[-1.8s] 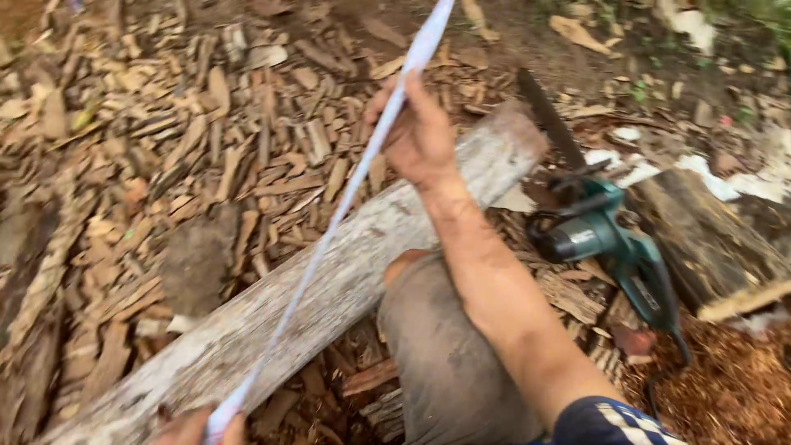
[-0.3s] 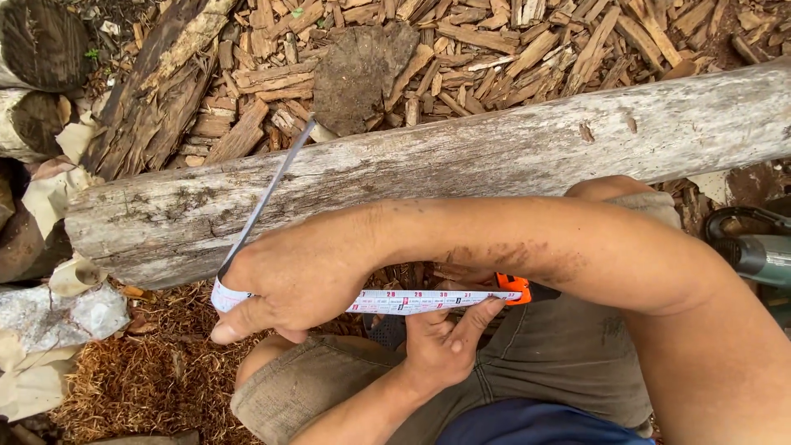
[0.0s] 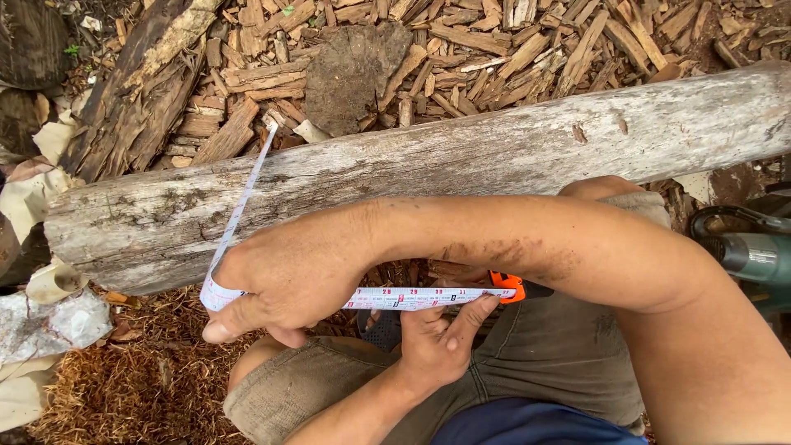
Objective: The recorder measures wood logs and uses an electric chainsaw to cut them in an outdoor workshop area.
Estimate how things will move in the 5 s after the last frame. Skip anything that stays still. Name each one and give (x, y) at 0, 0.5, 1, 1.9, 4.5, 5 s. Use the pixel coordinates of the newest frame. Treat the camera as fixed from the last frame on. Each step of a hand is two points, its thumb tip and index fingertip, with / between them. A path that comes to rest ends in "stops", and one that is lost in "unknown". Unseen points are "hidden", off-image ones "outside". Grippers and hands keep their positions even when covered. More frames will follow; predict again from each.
orange and black tape measure: (507, 288) (502, 286) (504, 286) (505, 284) (390, 199) (373, 240)
left hand: (491, 300)/(494, 287) (491, 300)/(495, 283) (488, 300)/(496, 284) (486, 301)/(494, 283) (336, 204)/(318, 213) (398, 191)/(373, 208)
right hand: (209, 341)/(293, 342) (215, 339)/(300, 346) (226, 353)/(295, 354) (236, 351)/(299, 353) outside/(790, 106) outside

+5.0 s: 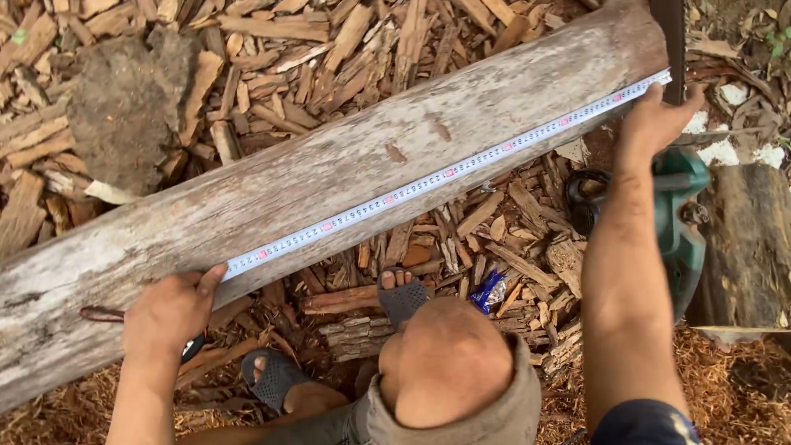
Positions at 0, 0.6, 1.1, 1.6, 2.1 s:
orange and black tape measure: (192, 346) (248, 247) (253, 239) stops
left hand: (224, 268)/(208, 285) (238, 244)/(226, 281) (239, 240)/(227, 268) stops
right hand: (652, 86)/(671, 80) (306, 215)/(313, 214) (284, 206)/(303, 213) (281, 199)/(303, 214) (275, 196)/(300, 212)

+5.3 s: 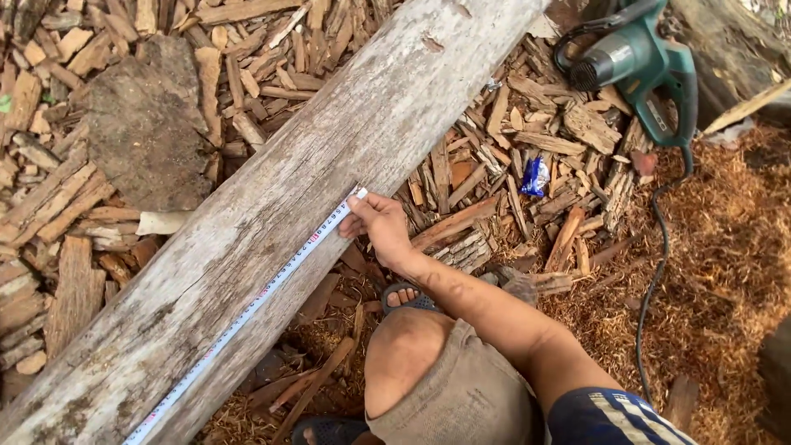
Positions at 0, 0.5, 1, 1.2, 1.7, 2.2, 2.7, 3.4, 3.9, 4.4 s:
orange and black tape measure: (138, 435) outside outside outside outside outside outside outside outside outside
right hand: (353, 198)/(346, 214) (362, 143)/(356, 159) (372, 116)/(366, 137) (368, 116)/(362, 134) (365, 113)/(356, 131) (360, 115)/(348, 138) (355, 111)/(344, 134) outside outside outside

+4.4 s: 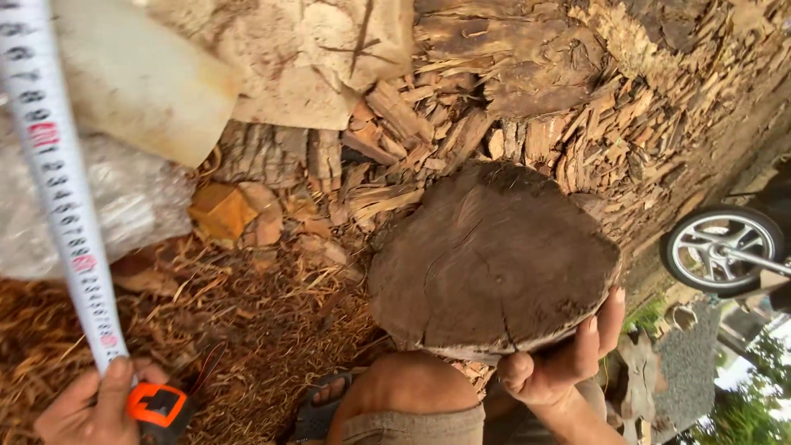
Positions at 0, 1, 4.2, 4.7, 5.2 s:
orange and black tape measure: (158, 410) (123, 401) outside (534, 49) (399, 162)
left hand: (121, 360)/(133, 362) (135, 371)/(151, 380) outside outside (662, 105)/outside
right hand: (522, 354)/(593, 319) (532, 319)/(561, 328) outside outside outside

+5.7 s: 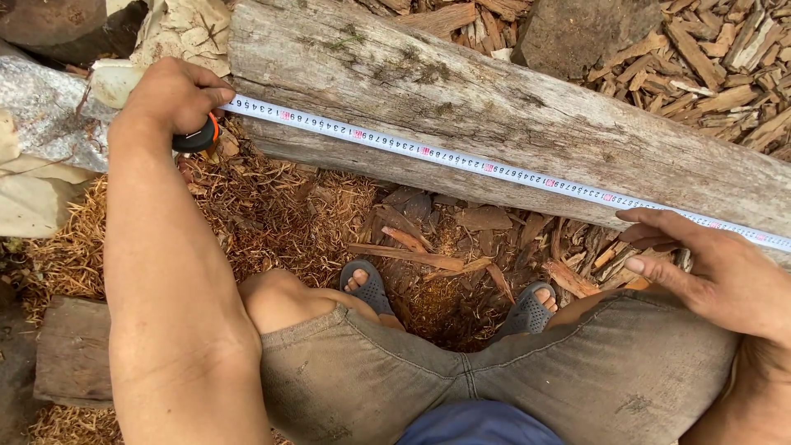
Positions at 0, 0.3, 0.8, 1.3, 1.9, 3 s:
orange and black tape measure: (196, 133) (202, 135) (209, 141) (214, 139) (208, 133) (218, 138)
left hand: (229, 100)/(228, 92) (228, 101)/(231, 94) (235, 108)/(239, 102) (239, 108)/(240, 100) (240, 95)/(237, 95) (250, 108)/(244, 99)
right hand: (623, 264)/(631, 215) (626, 261)/(635, 214) (618, 250)/(623, 202) (617, 255)/(619, 204) (614, 250)/(614, 201) (612, 242)/(620, 200)

